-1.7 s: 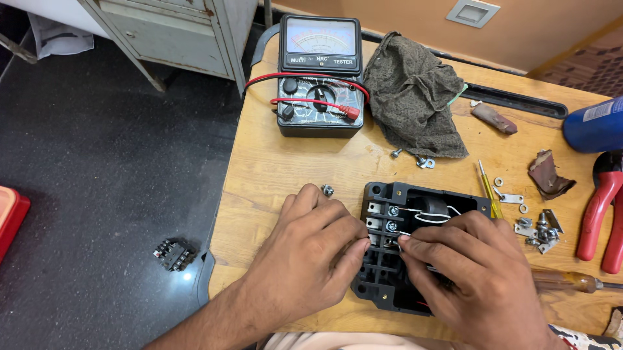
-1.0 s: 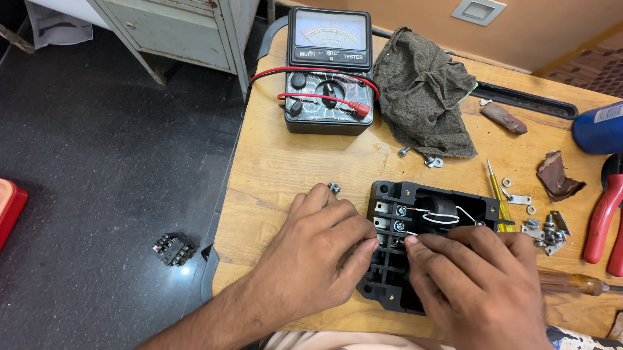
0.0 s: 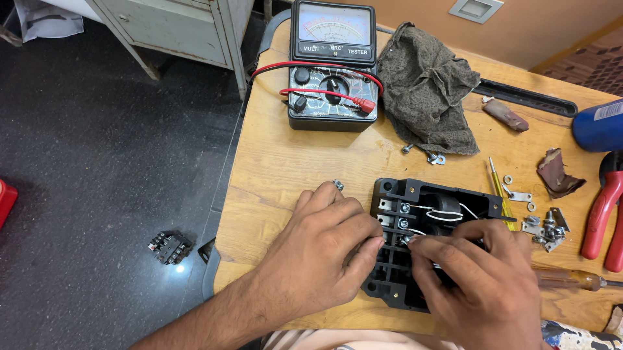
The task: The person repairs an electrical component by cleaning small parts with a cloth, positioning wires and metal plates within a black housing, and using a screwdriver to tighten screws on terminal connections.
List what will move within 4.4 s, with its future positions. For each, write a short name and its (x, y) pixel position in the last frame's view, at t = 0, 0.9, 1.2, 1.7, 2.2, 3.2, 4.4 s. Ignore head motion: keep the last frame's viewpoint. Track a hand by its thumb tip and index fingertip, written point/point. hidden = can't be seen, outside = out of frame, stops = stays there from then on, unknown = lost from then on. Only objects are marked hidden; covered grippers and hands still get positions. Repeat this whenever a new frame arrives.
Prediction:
black electrical housing: (435, 246) (439, 244) (442, 244) (445, 247) (445, 246) (448, 245) (456, 254)
terminal screw with washer: (405, 240) hidden hidden hidden (411, 238) (419, 238) (441, 251)
left hand: (376, 247)/(374, 238) (396, 277)/(399, 249) (400, 277)/(405, 244) (396, 278)/(415, 242) (389, 271)/(406, 243) (390, 275)/(417, 248) (432, 267)/(437, 249)
right hand: (418, 257)/(418, 244) (419, 255)/(421, 238) (423, 250)/(433, 234) (424, 253)/(450, 236) (422, 252)/(443, 232) (432, 255)/(467, 246) (442, 266)/(447, 246)

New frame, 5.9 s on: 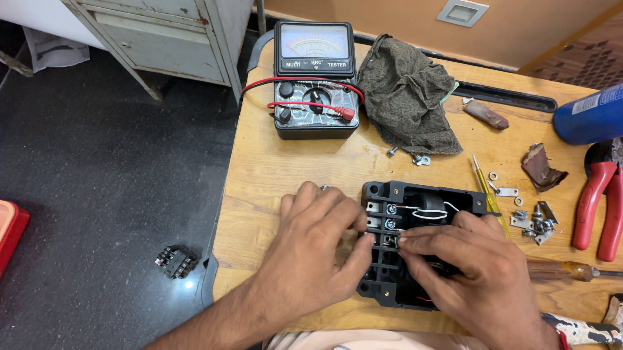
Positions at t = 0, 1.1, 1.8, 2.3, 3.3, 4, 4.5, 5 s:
amber-handled screwdriver: (574, 271) (574, 271) (574, 271) (574, 271) (574, 271) (574, 271) (534, 266) (545, 255)
black electrical housing: (423, 245) (423, 243) (420, 242) (420, 244) (419, 247) (438, 260) (443, 260) (446, 268)
terminal screw with washer: (391, 241) (389, 239) (389, 237) (394, 240) (394, 240) (399, 251) (403, 253) (404, 258)
left hand: (364, 244)/(357, 233) (357, 260)/(359, 241) (354, 262)/(359, 241) (354, 261)/(359, 240) (363, 275)/(382, 241) (373, 285)/(390, 253) (375, 284)/(395, 253) (377, 288)/(395, 261)
right hand: (409, 266)/(411, 250) (415, 264)/(399, 240) (405, 254)/(401, 236) (410, 249)/(413, 238) (397, 242)/(405, 241) (555, 220)/(558, 206) (561, 287)/(549, 254) unknown

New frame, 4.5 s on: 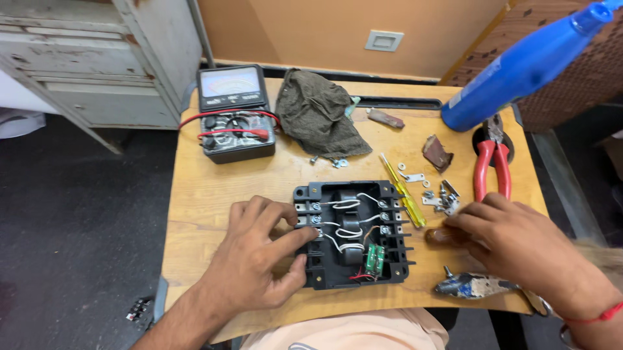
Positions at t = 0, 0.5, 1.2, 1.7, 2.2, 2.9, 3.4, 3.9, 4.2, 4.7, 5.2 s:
amber-handled screwdriver: (448, 235) (435, 220) (402, 181) (371, 196) (362, 208) (347, 204) (340, 217) (329, 202) (336, 198) (329, 210) (331, 187)
black electrical housing: (350, 234) (352, 239) (352, 240) (351, 240) (350, 240) (350, 242) (347, 244) stops
terminal screw with washer: (318, 233) (318, 238) (317, 238) (317, 239) (317, 239) (317, 241) (313, 245) stops
left hand: (300, 263)/(311, 234) (301, 266)/(310, 240) (300, 265)/(309, 241) (299, 266)/(310, 240) (298, 266)/(309, 240) (299, 267)/(309, 242) (302, 265)/(302, 232) (333, 238)/(330, 224) (332, 239)/(330, 228) (334, 234)/(335, 229) (327, 231)/(328, 223)

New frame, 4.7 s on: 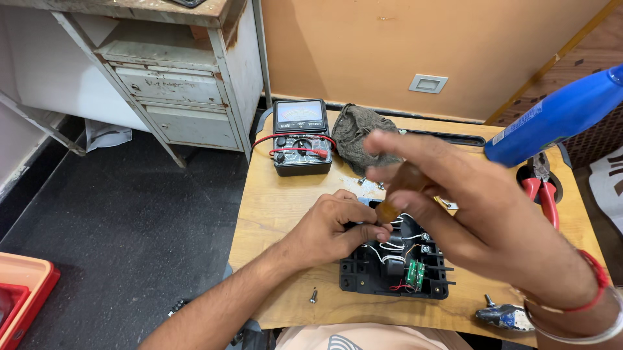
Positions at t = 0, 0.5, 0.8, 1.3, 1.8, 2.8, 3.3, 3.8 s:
amber-handled screwdriver: (397, 197) (397, 182) (383, 188) (385, 191) (400, 199) (385, 190) (400, 195) (392, 197)
right hand: (389, 196)/(388, 146) (384, 194)/(387, 138) (386, 191)/(381, 135) (380, 188)/(380, 131) (375, 198)/(385, 147) (387, 196)/(382, 138) (383, 206)/(393, 150) (392, 203)/(389, 146)

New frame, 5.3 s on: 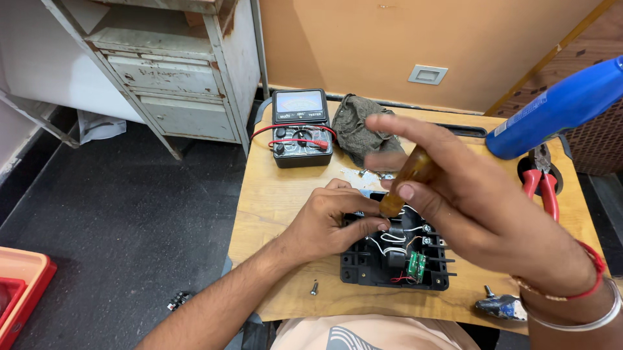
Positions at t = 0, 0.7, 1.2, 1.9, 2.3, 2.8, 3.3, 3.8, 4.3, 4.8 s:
amber-handled screwdriver: (404, 185) (401, 185) (393, 195) (401, 190) (414, 167) (411, 187) (402, 192) (410, 195) (419, 198) (419, 175)
left hand: (382, 228)/(383, 221) (381, 229)/(381, 220) (380, 231)/(378, 223) (383, 235)/(381, 225) (373, 296)/(362, 192) (361, 297)/(358, 189) stops
right hand: (391, 190)/(393, 143) (394, 187)/(396, 131) (390, 197)/(385, 137) (379, 190)/(384, 162) (412, 192)/(410, 202) (437, 142)/(404, 179) (414, 140)/(403, 185) (402, 149)/(420, 192) (438, 183)/(437, 216) (433, 144)/(418, 194)

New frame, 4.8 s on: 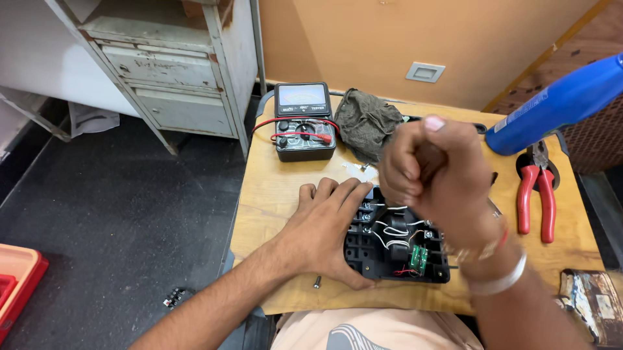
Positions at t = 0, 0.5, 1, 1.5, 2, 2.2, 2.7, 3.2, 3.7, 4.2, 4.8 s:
amber-handled screwdriver: (426, 163) (421, 171) (474, 206) (485, 216) (476, 222) (473, 224) (488, 223) outside (549, 195) (554, 236) (554, 236)
short screw with washer: hidden hidden (321, 193) (320, 191) (346, 219) (348, 220) (348, 216) (339, 205) (346, 200) (346, 192) (343, 178)
dark olive cloth: (367, 123) (367, 123) (367, 123) (367, 123) (367, 123) (367, 123) (367, 123) (367, 123) (367, 123) (367, 123) (379, 98)
left hand: (365, 290)/(362, 181) (365, 287)/(362, 179) (323, 226)/(320, 177) (323, 198)/(321, 190) (343, 225)/(346, 216) (344, 226)/(349, 218) (335, 216)/(347, 209) (330, 206)/(338, 199) (338, 201)/(342, 196) (338, 195)/(344, 189) (333, 178)/(341, 174)
right hand: (442, 131)/(425, 183) (437, 132)/(415, 184) (571, 165)/(551, 206) (576, 190)/(565, 228) (572, 188)/(558, 233) (568, 190)/(555, 234) (575, 236)/(563, 263) (603, 169)/(604, 160) (556, 153)/(572, 160) (514, 144)/(526, 156) (385, 117)/(390, 111)

